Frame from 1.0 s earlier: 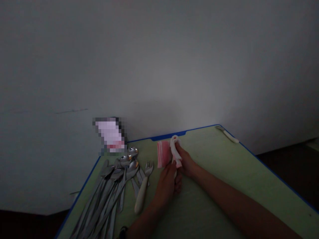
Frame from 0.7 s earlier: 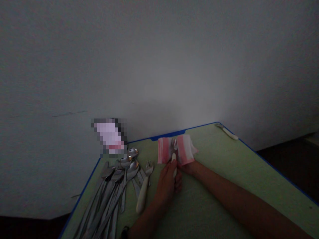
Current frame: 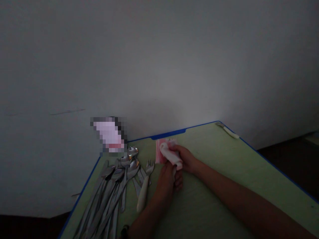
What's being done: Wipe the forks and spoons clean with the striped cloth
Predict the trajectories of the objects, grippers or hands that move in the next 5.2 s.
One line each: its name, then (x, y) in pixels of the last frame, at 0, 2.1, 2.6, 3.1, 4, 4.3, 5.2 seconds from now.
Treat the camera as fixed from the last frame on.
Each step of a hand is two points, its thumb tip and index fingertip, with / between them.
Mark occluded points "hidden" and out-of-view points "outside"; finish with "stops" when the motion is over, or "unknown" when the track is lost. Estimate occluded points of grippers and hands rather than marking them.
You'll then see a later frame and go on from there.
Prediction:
white-handled fork: (174, 167) (179, 162) (174, 155) (181, 159) (175, 160) (174, 155) (179, 154)
pink and white striped cloth: (168, 153) (172, 147) (174, 146) (176, 145) (171, 149) (172, 147) (176, 142)
left hand: (175, 159)/(178, 167) (183, 163)/(185, 174) (175, 160)/(180, 169) (182, 165)/(187, 178) (187, 163)/(185, 176) (178, 158)/(184, 170) (181, 161)/(187, 174)
right hand: (169, 145)/(166, 148) (176, 140)/(174, 151) unknown

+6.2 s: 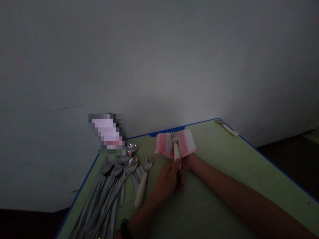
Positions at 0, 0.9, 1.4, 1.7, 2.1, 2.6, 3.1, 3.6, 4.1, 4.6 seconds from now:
white-handled fork: (176, 149) (177, 156) (182, 156) (179, 156) (174, 154) (174, 153) (176, 156) (175, 157) (175, 158) (179, 153)
pink and white striped cloth: hidden (169, 149) (175, 145) (179, 143) (171, 141) (173, 140) (173, 142) (170, 146) (171, 144) (174, 140)
left hand: (180, 161)/(187, 169) (182, 162)/(186, 173) (183, 162)/(188, 174) (182, 163)/(184, 169) (176, 157)/(179, 166) (176, 157)/(178, 162) (179, 159)/(181, 164) (177, 156)/(178, 169) (180, 159)/(182, 169) (178, 161)/(183, 173)

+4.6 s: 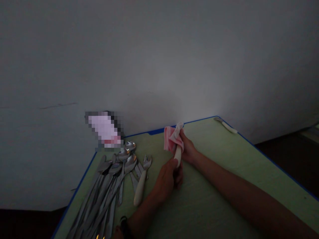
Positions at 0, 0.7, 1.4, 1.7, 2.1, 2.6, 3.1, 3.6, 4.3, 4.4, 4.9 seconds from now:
pink and white striped cloth: (173, 137) (174, 137) (175, 138) (175, 138) (175, 138) (172, 139) (171, 140) (170, 140) stops
left hand: (177, 159)/(182, 170) (180, 162)/(186, 165) (178, 161)/(180, 163) (177, 162)/(178, 164) (175, 159)/(179, 163) (180, 158)/(183, 163) (181, 159)/(183, 164) (180, 157)/(182, 165) (180, 156)/(181, 163) (180, 157)/(181, 164) (185, 165)/(184, 177)
right hand: (180, 130)/(173, 134) (178, 132)/(172, 135) (177, 131)/(173, 133) (178, 131)/(173, 133) (178, 131)/(173, 133) (175, 133)/(171, 139) (174, 133)/(169, 138) (173, 136)/(169, 142) (171, 137)/(170, 144) (172, 135)/(170, 144) (171, 137)/(170, 139)

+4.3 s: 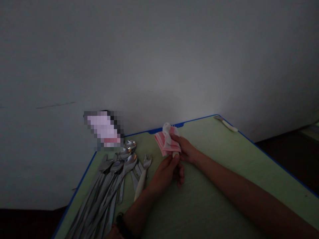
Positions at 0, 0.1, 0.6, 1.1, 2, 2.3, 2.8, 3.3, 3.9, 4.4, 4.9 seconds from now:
left hand: (180, 155)/(181, 162) (180, 155)/(181, 162) (184, 164)/(184, 175) (183, 163)/(186, 167) (179, 161)/(184, 168) (180, 165)/(184, 169) (180, 162)/(183, 167) (184, 160)/(186, 170) stops
right hand: (171, 135)/(169, 143) (172, 134)/(170, 143) (171, 136)/(169, 138) (171, 140)/(171, 140) (171, 136)/(168, 140) (171, 139)/(169, 141) (177, 130)/(170, 135) (173, 133)/(170, 138) stops

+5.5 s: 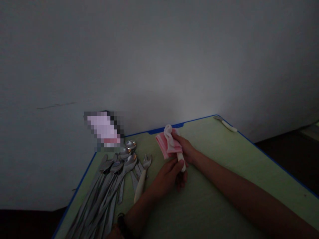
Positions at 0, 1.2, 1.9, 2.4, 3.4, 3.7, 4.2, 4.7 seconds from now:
white-handled fork: (179, 155) (180, 154) (179, 155) (179, 155) (175, 151) (169, 145) (173, 144) (177, 146)
pink and white striped cloth: (168, 141) (168, 141) (168, 142) (168, 142) (170, 139) (175, 136) (178, 134) (175, 135)
left hand: (184, 161)/(186, 171) (185, 161)/(188, 170) (185, 161)/(186, 173) (184, 161)/(185, 173) (179, 157)/(179, 172) (166, 148)/(173, 158) (171, 152)/(168, 154) (177, 153)/(173, 159)
right hand: (172, 133)/(169, 140) (171, 133)/(168, 139) (171, 133)/(168, 140) (172, 133)/(168, 139) (174, 132)/(169, 138) (179, 127)/(172, 131) (182, 127)/(174, 131) (176, 130)/(172, 133)

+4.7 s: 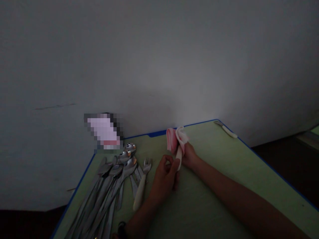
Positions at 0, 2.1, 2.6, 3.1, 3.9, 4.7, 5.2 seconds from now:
white-handled fork: (179, 152) (181, 149) (178, 149) (179, 152) (178, 153) (180, 159) (178, 158)
pink and white striped cloth: (176, 140) hidden hidden (172, 146) (172, 146) (176, 145) (176, 145)
left hand: (179, 160)/(175, 165) (182, 164)/(184, 175) (182, 164)/(184, 178) (181, 164)/(184, 178) (181, 162)/(182, 175) (183, 168)/(181, 182) (181, 163)/(181, 175)

